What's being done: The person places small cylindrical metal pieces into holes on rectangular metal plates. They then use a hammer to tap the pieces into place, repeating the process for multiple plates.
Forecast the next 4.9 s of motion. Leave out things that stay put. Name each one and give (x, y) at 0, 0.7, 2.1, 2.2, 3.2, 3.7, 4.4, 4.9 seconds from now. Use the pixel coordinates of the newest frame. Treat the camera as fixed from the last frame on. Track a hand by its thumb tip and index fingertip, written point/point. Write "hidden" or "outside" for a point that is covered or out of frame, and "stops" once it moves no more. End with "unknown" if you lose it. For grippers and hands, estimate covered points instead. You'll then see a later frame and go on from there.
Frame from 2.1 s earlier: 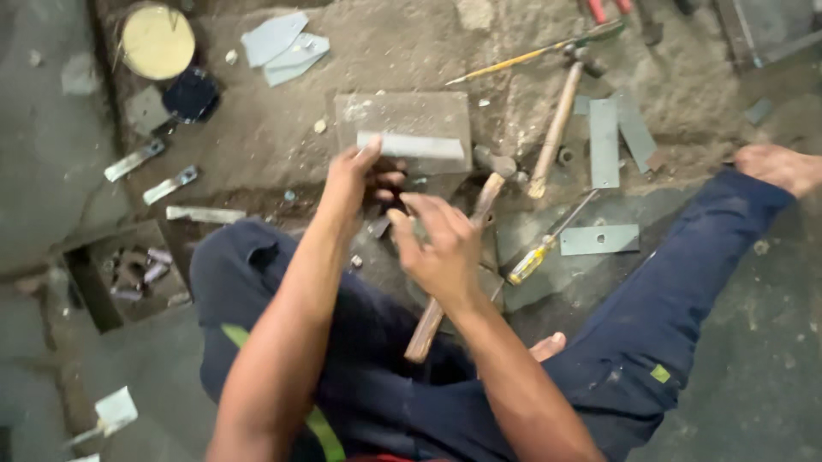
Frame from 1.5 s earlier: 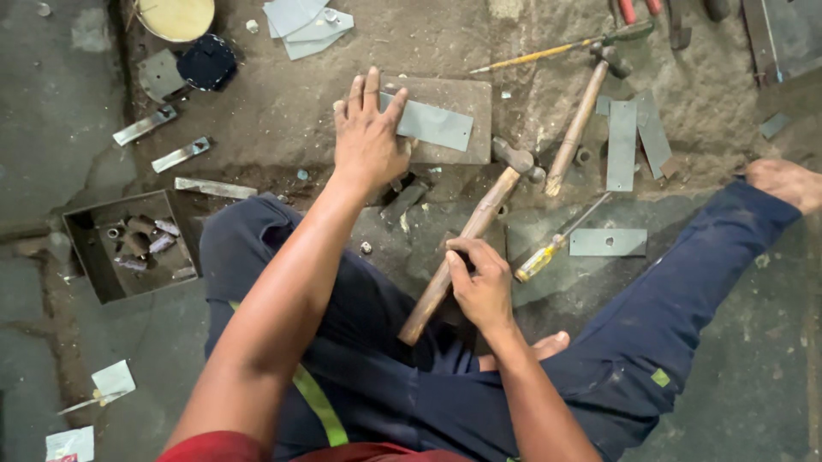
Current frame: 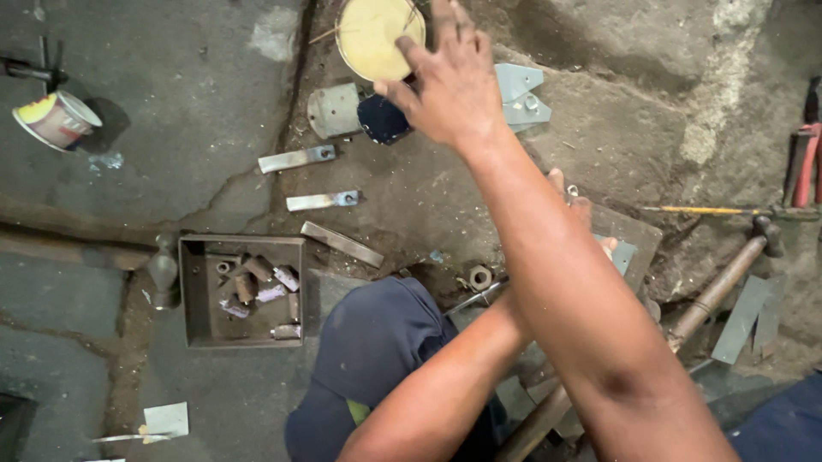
rectangular grey metal plate: (620, 255) (587, 255) (580, 257) (580, 257) (580, 258) (577, 255) stops
left hand: (616, 251)/(605, 208) (555, 241)/(524, 174) (549, 244)/(524, 183) (548, 244)/(523, 184) (548, 245)/(523, 185) (546, 242)/(520, 183) stops
right hand: (381, 86)/(403, 37) (585, 281)/(595, 265) (578, 275)/(590, 261) (573, 271)/(583, 257) (580, 271)/(581, 257) (570, 276)/(576, 257) (571, 285)/(582, 258) (564, 279)/(571, 256)

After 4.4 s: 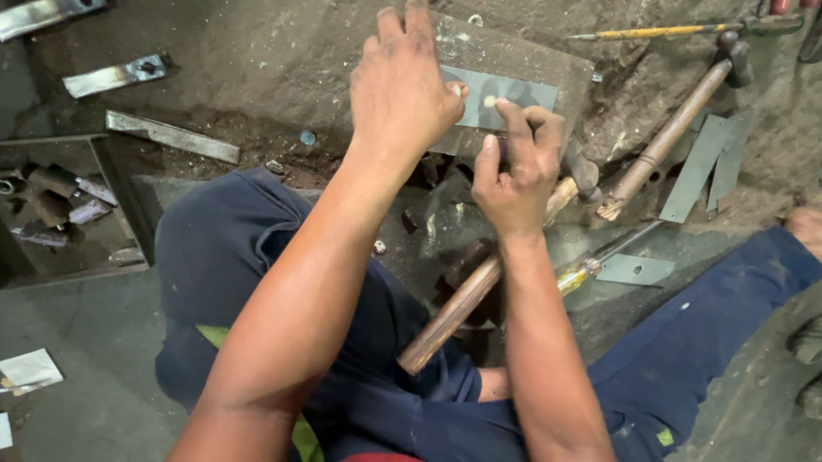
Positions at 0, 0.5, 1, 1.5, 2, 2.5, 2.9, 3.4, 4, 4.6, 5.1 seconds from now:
rectangular grey metal plate: (497, 100) (497, 98) (497, 98) (497, 100) (498, 97) (489, 83) (504, 79) (517, 92) (576, 159) (607, 85) (600, 201)
left hand: (457, 86)/outside (456, 86)/outside (456, 86)/outside (455, 87)/outside (454, 80)/(415, 0) (438, 49)/(390, 29) (457, 66)/outside (485, 142)/(453, 100) (529, 184)/(525, 170) (506, 144)/(524, 127) (563, 207)/(548, 210)
right hand: (493, 141)/(503, 102) (484, 135)/(490, 101) (487, 133)/(491, 100) (487, 133)/(492, 100) (536, 135)/(565, 101) (604, 195)/(640, 164) (616, 302)/(632, 285) (594, 279)/(608, 258) (580, 269)/(591, 248) (586, 261)/(594, 245) (623, 305)/(683, 278)

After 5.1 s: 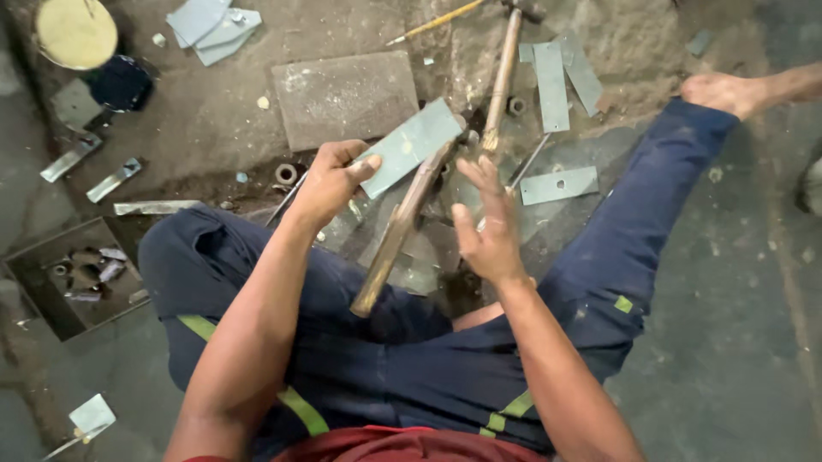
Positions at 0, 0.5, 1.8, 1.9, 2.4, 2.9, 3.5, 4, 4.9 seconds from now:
rectangular grey metal plate: (407, 146) (410, 169) (624, 303) (608, 295) (634, 224) (597, 300) (578, 298) (370, 128) hidden
left hand: (379, 159)/(380, 167) (384, 173)/(384, 191) (588, 304)/(620, 303) (592, 302)/(627, 299) (613, 234)/(644, 229) (573, 312)/(606, 303) (544, 250)/(540, 271) (337, 107)/(339, 113) (341, 99)/(343, 93)
right hand: (461, 208)/(476, 166) (382, 243)/(393, 180) (665, 295)/(666, 285) (638, 286)/(655, 277) (665, 222)/(693, 211) (629, 294)/(660, 274) (735, 325)/(744, 296) (431, 179)/(432, 175) (77, 51)/(51, 2)

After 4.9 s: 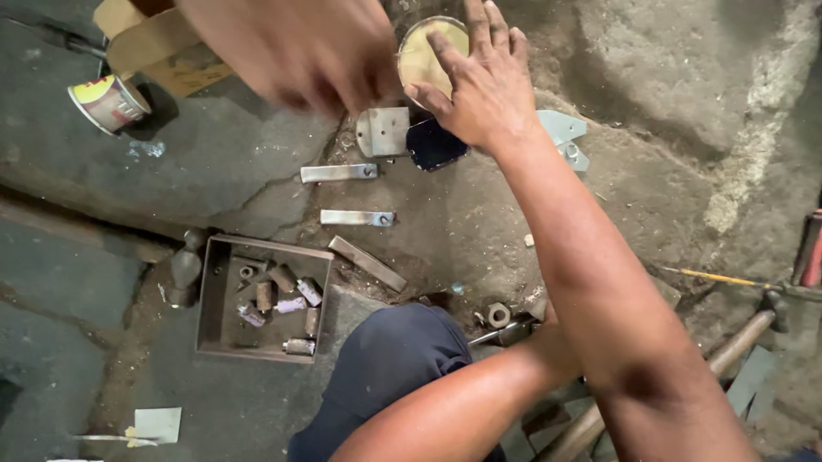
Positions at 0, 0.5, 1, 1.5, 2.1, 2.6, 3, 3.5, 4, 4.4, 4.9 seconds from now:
rectangular grey metal plate: hidden hidden (603, 329) (600, 361) (605, 349) (596, 339) (589, 331) (596, 320) (596, 301) (589, 300) (597, 303)
left hand: (625, 322)/(620, 307) (635, 328)/(625, 322) (590, 277)/(585, 262) (619, 299)/(606, 289) (600, 261)/(622, 264) (599, 260)/(610, 265) (601, 278)/(588, 272) (575, 273)/(561, 258) (576, 265)/(554, 251) (566, 282)/(531, 258) (567, 281)/(537, 256)
right hand: (419, 91)/(435, 33) (605, 11)/(528, 43) (649, 194)/(637, 174) (513, 120)/(516, 83) (462, 79)/(446, 19) (463, 81)/(449, 31) (579, 88)/(560, 42) (682, 170)/(685, 135) (684, 285)/(688, 258) (623, 338)/(630, 323) (602, 328)/(609, 306)

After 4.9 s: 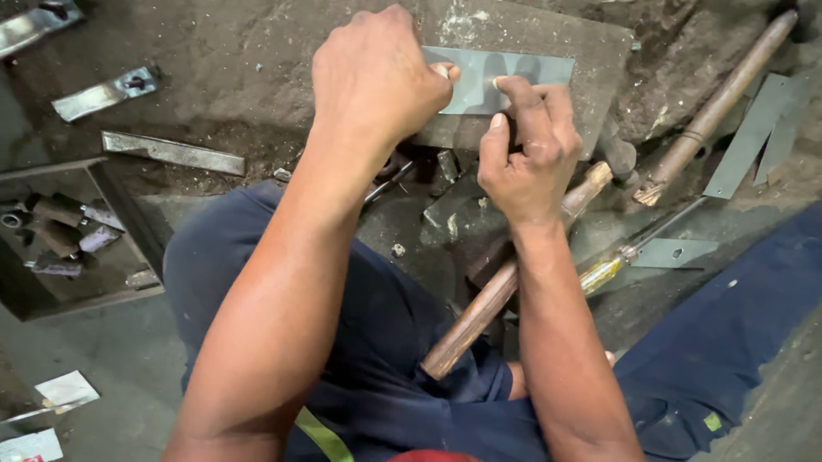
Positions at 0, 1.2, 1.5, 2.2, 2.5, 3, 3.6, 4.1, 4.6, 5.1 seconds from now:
left hand: (448, 67)/(399, 46) (445, 67)/(401, 50) (445, 67)/(403, 51) (448, 68)/(402, 48) (444, 67)/(401, 46) (444, 65)/(402, 47) (443, 65)/(401, 46) (443, 66)/(399, 47) (441, 68)/(392, 41) (423, 37)/(382, 30)
right hand: (504, 118)/(502, 82) (499, 113)/(494, 81) (505, 111)/(501, 79) (511, 112)/(506, 77) (501, 111)/(495, 80) (512, 109)/(508, 78) (519, 109)/(513, 76) (513, 107)/(503, 78) (528, 105)/(528, 69) (641, 149)/(656, 106)

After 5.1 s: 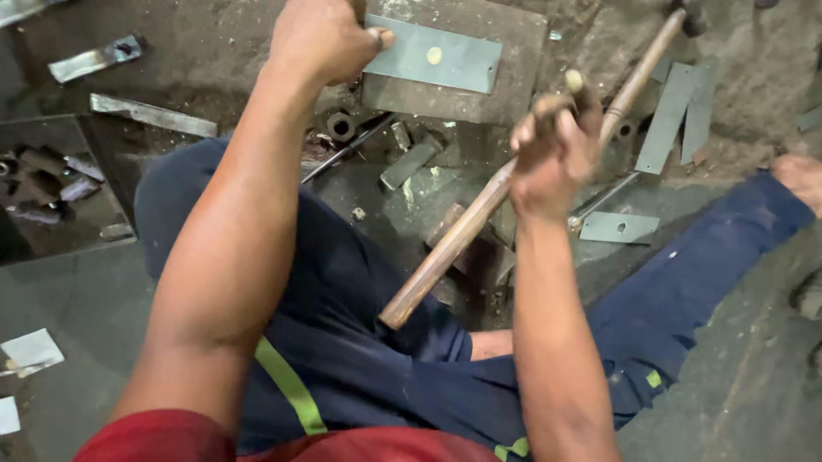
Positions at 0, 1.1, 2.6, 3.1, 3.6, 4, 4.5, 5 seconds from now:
rectangular grey metal plate: (433, 55) (631, 283) (604, 287) stops
rectangular grey metal plate: (668, 118) (668, 118) (510, 280) (468, 87) stops
left hand: (391, 34)/(359, 30) (584, 241)/(553, 233) (515, 245)/(536, 231) (429, 55)/(414, 43) (427, 65)/(386, 40) (425, 63)/(394, 36) (425, 65)/(396, 38) (421, 63)/(397, 29)
right hand: (563, 114)/(572, 80) (757, 363)/(763, 334) (702, 291)/(707, 262) (571, 194)/(587, 166) (473, 114)/(479, 89) (463, 110)/(469, 88) stops

